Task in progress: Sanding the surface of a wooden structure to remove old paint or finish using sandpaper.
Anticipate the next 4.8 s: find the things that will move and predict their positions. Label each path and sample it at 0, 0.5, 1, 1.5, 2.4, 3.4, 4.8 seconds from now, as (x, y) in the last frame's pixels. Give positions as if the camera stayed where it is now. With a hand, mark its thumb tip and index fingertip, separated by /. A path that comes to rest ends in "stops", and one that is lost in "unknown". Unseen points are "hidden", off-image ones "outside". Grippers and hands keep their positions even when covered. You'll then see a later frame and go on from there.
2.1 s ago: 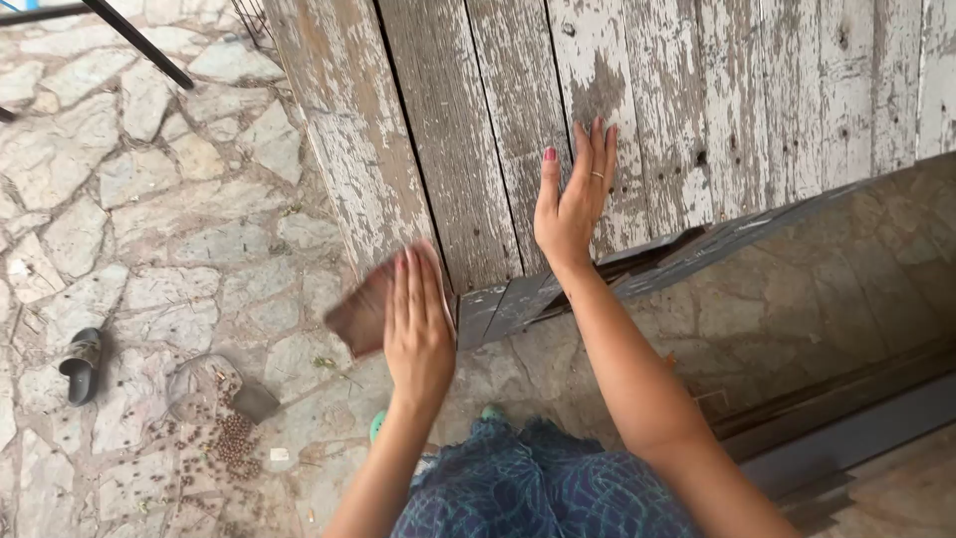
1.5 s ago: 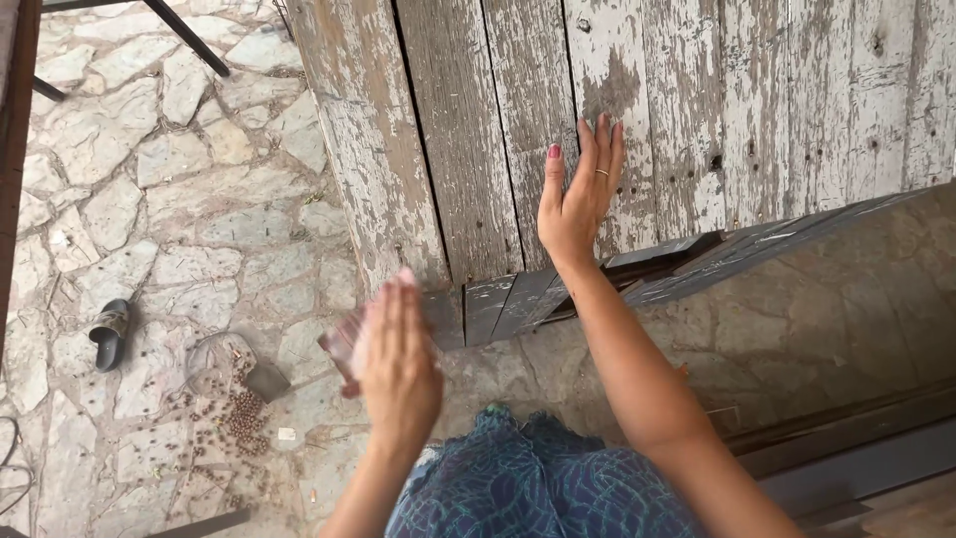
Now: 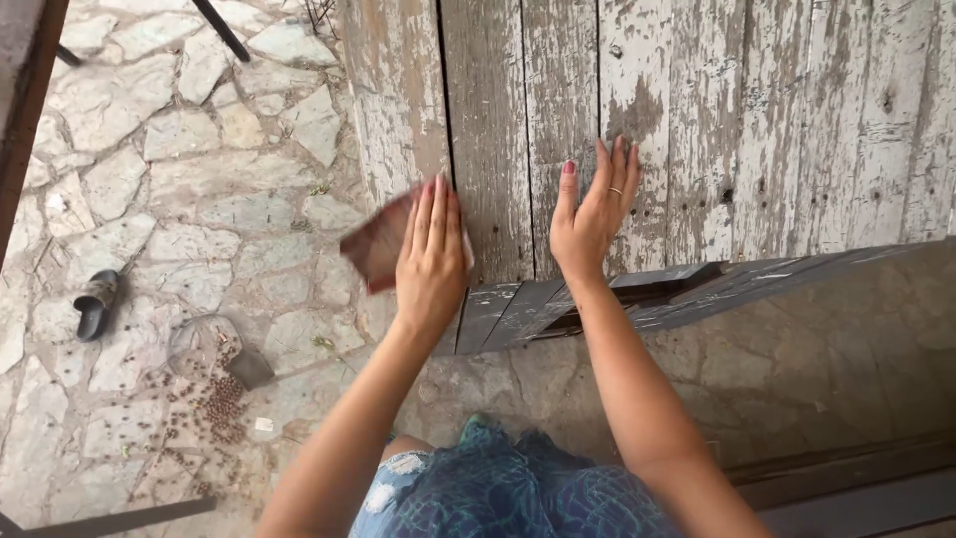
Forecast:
folded reddish-brown sandpaper sheet: (403, 239) (394, 173) (385, 175) (375, 140) (406, 324) (368, 297) (358, 294)
left hand: (451, 234)/(454, 194) (439, 169)/(443, 127) (440, 194)/(445, 139) (412, 158)/(435, 106) (451, 328)/(457, 288) (411, 299)/(412, 264) (395, 297)/(399, 260)

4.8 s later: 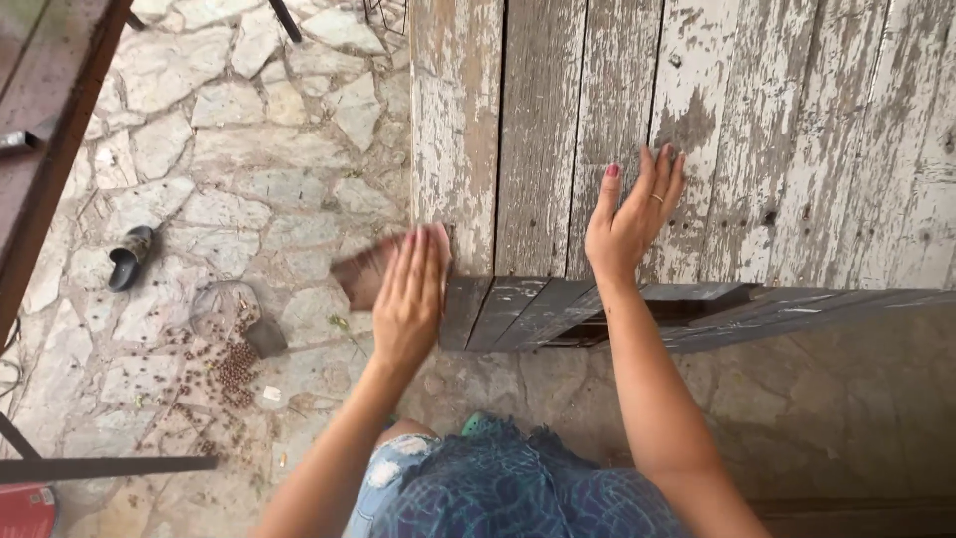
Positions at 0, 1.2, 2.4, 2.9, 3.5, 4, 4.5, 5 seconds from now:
folded reddish-brown sandpaper sheet: (390, 269) (403, 296) (434, 288) (440, 295) (354, 299) (367, 305) (397, 157) (405, 152)
left hand: (425, 277)/(434, 241) (446, 301)/(459, 265) (479, 289)/(488, 255) (479, 300)/(490, 264) (410, 295)/(404, 259) (409, 322)/(425, 285) (434, 192)/(458, 161) (430, 189)/(460, 167)

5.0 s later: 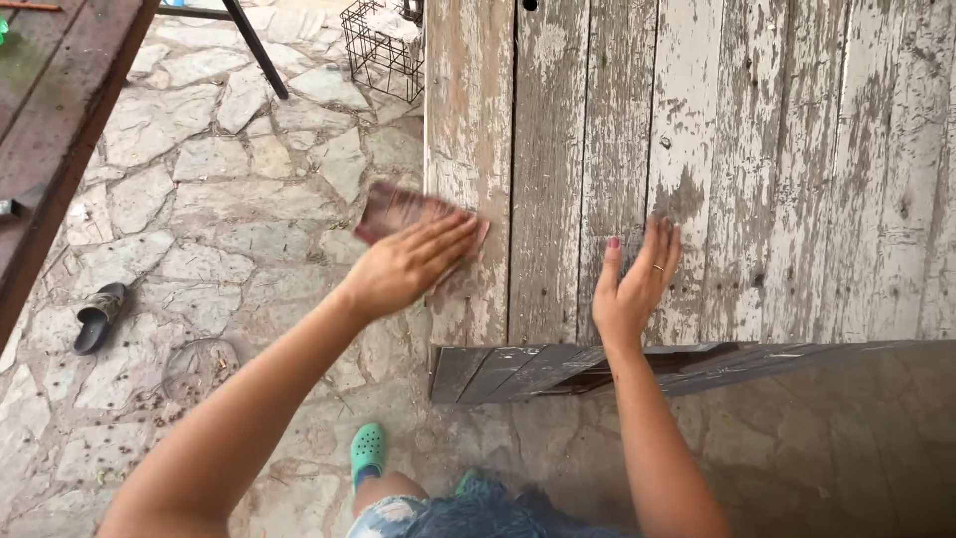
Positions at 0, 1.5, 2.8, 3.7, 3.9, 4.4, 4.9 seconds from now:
folded reddish-brown sandpaper sheet: (418, 227) outside (431, 177) (421, 228) (413, 168) (424, 254) (405, 236)
left hand: (442, 261)/(471, 240) outside (442, 212)/(451, 216) (438, 278)/(455, 253) (440, 214)/(453, 190) (438, 306)/(469, 286) (431, 275)/(443, 242)
right hand: (615, 240)/(649, 217) (627, 242)/(677, 233) (642, 255)/(674, 238) (641, 254)/(670, 235) (635, 251)/(667, 232) (638, 251)/(670, 233) (644, 252)/(672, 236)

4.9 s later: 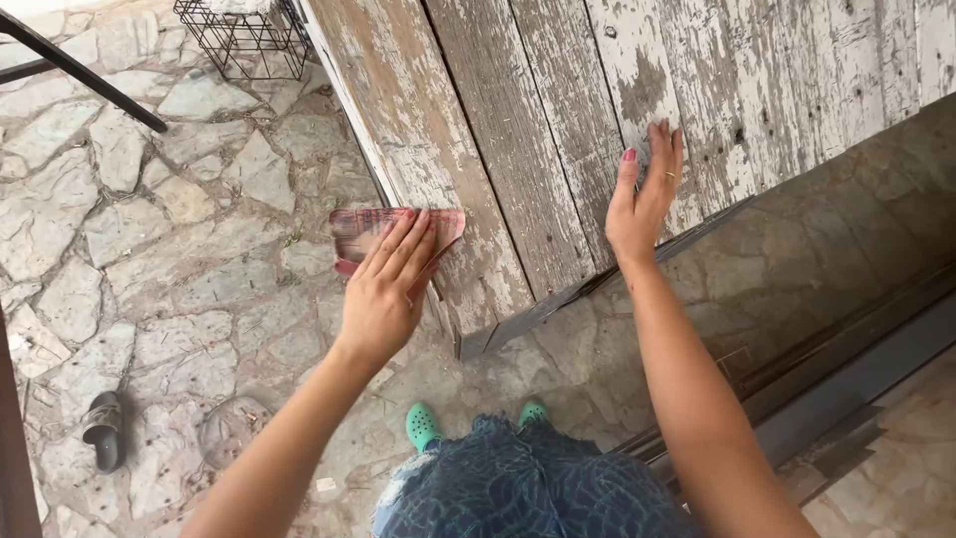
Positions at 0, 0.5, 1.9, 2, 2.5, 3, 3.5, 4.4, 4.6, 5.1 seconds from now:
folded reddish-brown sandpaper sheet: (394, 239) (309, 366) (459, 258) (455, 243) (435, 163) (361, 8) (433, 165) outside outside (481, 219)
left hand: (436, 266)/(436, 230) (301, 359)/(325, 383) (282, 367)/(309, 358) (282, 361)/(307, 355) (261, 286)/(291, 281) (219, 169)/(249, 173) (226, 161)/(252, 166) (223, 172)/(252, 173) (235, 184)/(261, 186) (243, 173)/(280, 192)
right hand: (633, 155)/(651, 126) (641, 168)/(657, 137) (428, 317)/(433, 240) (421, 292)/(435, 227) (395, 235)/(397, 177) (358, 53)/(317, 20) (420, 204)/(388, 165) (324, 38)/outside outside (445, 229)/(483, 246)

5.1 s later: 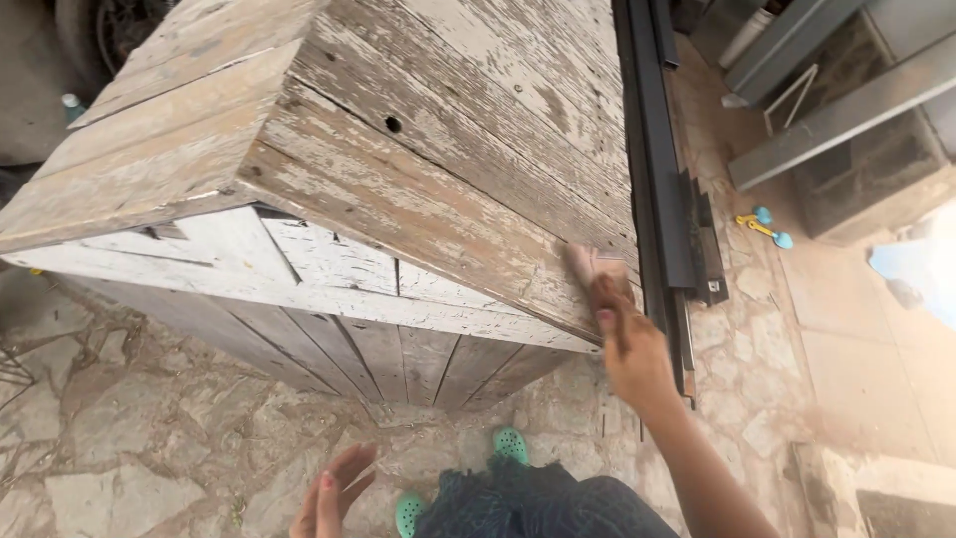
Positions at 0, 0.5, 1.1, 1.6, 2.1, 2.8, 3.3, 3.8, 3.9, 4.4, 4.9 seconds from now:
folded reddish-brown sandpaper sheet: (597, 278) (434, 213) (586, 324) (446, 213) (605, 302) (525, 276) (564, 262) (569, 267) (628, 286) (614, 319) (620, 323)
left hand: (327, 477)/(358, 452) (322, 443)/(362, 430) (260, 465)/(306, 431) (346, 417)/(378, 399) (320, 437)/(346, 420) (349, 435)/(374, 422) (361, 446)/(384, 429) (357, 449)/(377, 430) (340, 453)/(365, 436) (348, 457)/(369, 431) (383, 445)/(399, 427)
right hand: (605, 306)/(602, 294) (351, 275)/(372, 198) (540, 371)/(534, 353) (388, 294)/(424, 190) (586, 339)/(583, 300) (482, 325)/(495, 272) (549, 299)/(548, 259) (567, 299)/(563, 267) (625, 314)/(623, 290) (597, 363)/(598, 323) (602, 364)/(605, 329)

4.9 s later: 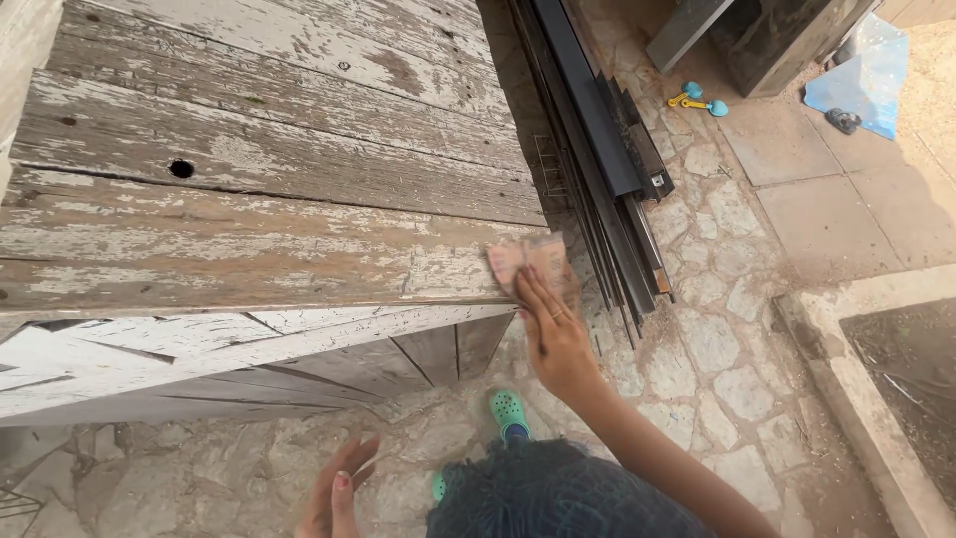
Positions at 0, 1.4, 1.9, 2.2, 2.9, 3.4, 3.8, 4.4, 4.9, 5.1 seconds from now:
folded reddish-brown sandpaper sheet: (532, 271) (466, 265) (458, 242) (435, 255) (367, 247) (370, 256) (374, 238) (251, 238) (357, 224) (348, 256)
left hand: (340, 470)/(359, 442) (343, 501)/(355, 467) (354, 495)/(359, 456) (361, 495)/(362, 459) (332, 511)/(325, 476) (346, 511)/(338, 481) (352, 507)/(350, 472) (407, 457)/(402, 423) (408, 455)/(414, 426) (416, 448)/(422, 414)
right hand: (526, 316)/(521, 280) (473, 314)/(454, 275) (471, 282)/(452, 249) (459, 303)/(431, 273) (404, 307)/(359, 284) (404, 309)/(363, 286) (391, 296)/(349, 262) (265, 314)/(223, 271) (327, 266)/(304, 213) (337, 337)/(308, 280)

